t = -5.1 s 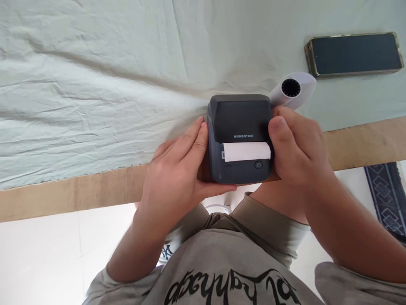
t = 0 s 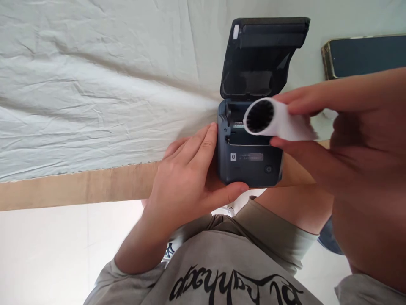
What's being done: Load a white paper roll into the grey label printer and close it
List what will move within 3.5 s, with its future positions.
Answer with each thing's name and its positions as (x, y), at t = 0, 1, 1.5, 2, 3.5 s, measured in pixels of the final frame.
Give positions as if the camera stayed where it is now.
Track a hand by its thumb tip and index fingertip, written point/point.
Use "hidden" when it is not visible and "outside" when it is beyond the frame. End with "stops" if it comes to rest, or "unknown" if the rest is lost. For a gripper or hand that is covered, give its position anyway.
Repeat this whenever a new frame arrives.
white paper roll with wide black core: (276, 120) (251, 132) (252, 134) hidden hidden
left hand: (250, 188)/(223, 124) (246, 184)/(241, 145) (244, 182)/(244, 152) (244, 184)/(243, 155) (247, 183)/(226, 123)
right hand: (280, 118)/(264, 113) (286, 99)/(290, 44) unknown

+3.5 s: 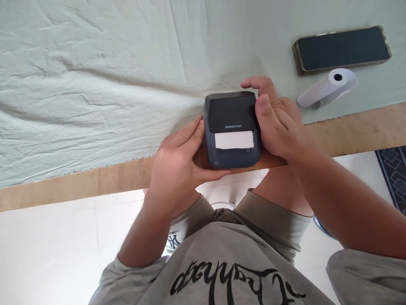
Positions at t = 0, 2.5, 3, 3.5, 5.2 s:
white paper roll with narrow core: (325, 88) (325, 88) (288, 93) (248, 99) hidden
left hand: (233, 167)/(211, 118) (227, 163)/(213, 118) (225, 160)/(209, 120) (226, 162)/(211, 119) (219, 160)/(223, 146)

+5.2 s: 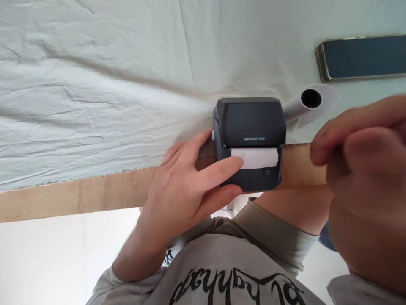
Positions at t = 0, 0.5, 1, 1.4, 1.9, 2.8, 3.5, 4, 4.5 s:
grey label printer: (249, 145) (248, 144) (247, 144) (248, 143) (248, 138) (248, 140) (249, 143) (241, 129) (235, 136)
left hand: (231, 180)/(236, 162) (237, 184)/(236, 138) (238, 183)/(236, 135) (242, 189)/(224, 125) (232, 181)/(220, 124) (233, 184)/(220, 128) (248, 190)/(220, 120) (246, 173)/(212, 105) (243, 183)/(211, 107)
right hand: (322, 124)/(300, 149) (253, 126)/(293, 160) (261, 129)/(295, 160) (272, 132)/(308, 162) (269, 131)/(311, 160) (272, 138)/(303, 165) (281, 147)/(290, 157) (258, 136)/(290, 156) (256, 141)/(284, 162)

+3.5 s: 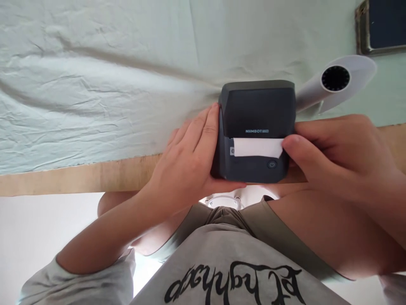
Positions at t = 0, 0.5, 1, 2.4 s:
grey label printer: (256, 132) (246, 116) (240, 124) (244, 131)
left hand: (251, 180)/(225, 107) (249, 163)/(215, 90) (245, 172)/(214, 92) (238, 176)/(217, 108)
right hand: (290, 136)/(302, 148) (264, 123)/(299, 147) (261, 129)/(292, 152) (279, 136)/(264, 65)

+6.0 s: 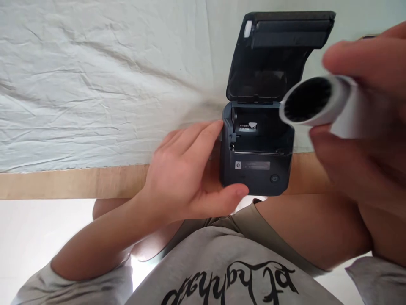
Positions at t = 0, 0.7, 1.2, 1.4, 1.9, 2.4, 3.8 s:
white paper roll with wide black core: hidden (256, 133) (258, 144) (259, 144) hidden hidden hidden
left hand: (249, 183)/(233, 123) (234, 150)/(238, 124) (240, 157)/(241, 117) (237, 160)/(239, 113) (240, 156)/(236, 108) (238, 135)/(236, 116) (241, 190)/(242, 129)

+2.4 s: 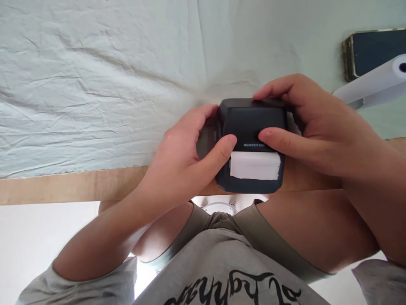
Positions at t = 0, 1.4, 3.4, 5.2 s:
left hand: (232, 135)/(230, 116) (238, 189)/(235, 129) (216, 156)/(215, 122) (215, 164)/(175, 208)
right hand: (253, 133)/(246, 104) (291, 131)/(258, 86) unknown

